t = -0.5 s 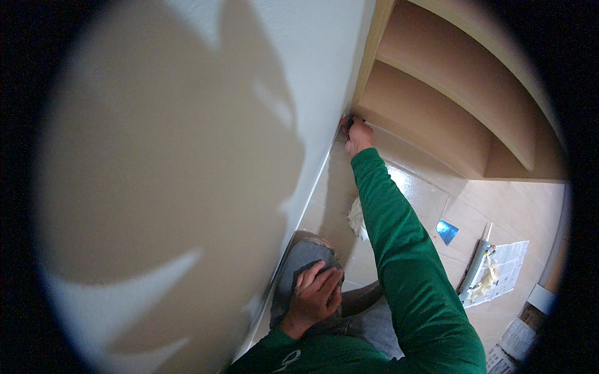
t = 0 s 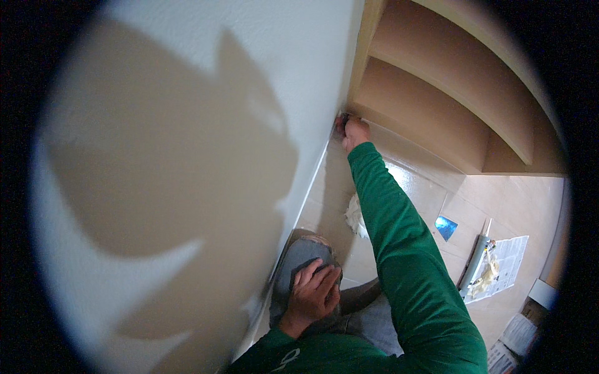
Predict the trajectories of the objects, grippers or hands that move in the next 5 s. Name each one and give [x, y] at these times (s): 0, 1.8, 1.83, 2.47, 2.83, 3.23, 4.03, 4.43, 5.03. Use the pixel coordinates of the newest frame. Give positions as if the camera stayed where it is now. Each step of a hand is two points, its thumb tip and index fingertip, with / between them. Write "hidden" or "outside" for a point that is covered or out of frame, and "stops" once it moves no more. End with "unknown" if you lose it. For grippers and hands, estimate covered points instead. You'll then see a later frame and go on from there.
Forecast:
dark blue plastic scraper: [344, 121] [346, 120] [346, 120] [340, 122] [341, 122] [346, 121] [347, 118] [363, 183] [377, 227]
left hand: [336, 287]/[339, 270] [335, 287]/[338, 269] [335, 287]/[337, 270] [334, 288]/[336, 270] [336, 287]/[338, 270] [338, 286]/[340, 269] [338, 285]/[341, 268] [337, 285]/[339, 267] [350, 161]/[340, 151]
right hand: [355, 115]/[347, 115] [351, 118]/[342, 118] [350, 119]/[342, 118] [344, 121]/[336, 123] [345, 119]/[340, 122] [351, 115]/[343, 120] [351, 115]/[343, 115] [365, 180]/[356, 188] [381, 244]/[384, 222]

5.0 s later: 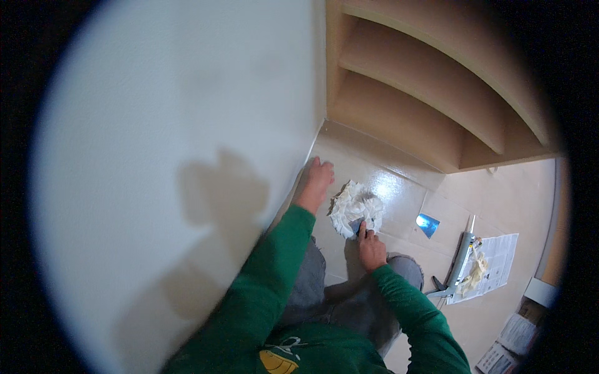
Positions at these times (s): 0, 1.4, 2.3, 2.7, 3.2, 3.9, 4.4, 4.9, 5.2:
dark blue plastic scraper: [358, 226] [359, 230] [362, 230] [355, 221] [367, 203] [329, 133] [327, 131] [328, 127] [329, 122]
left hand: [330, 165]/[322, 157] [356, 135]/[344, 124] [357, 175]/[352, 156] [329, 230]/[332, 213] [313, 266]/[310, 243] [314, 267]/[311, 248] stops
right hand: [363, 242]/[365, 222] [359, 247]/[365, 226] [362, 245]/[367, 225] [358, 235]/[361, 216] [365, 212]/[364, 217] [327, 131]/[323, 136] [327, 128]/[322, 131] [328, 121]/[323, 125] [332, 117]/[327, 121]

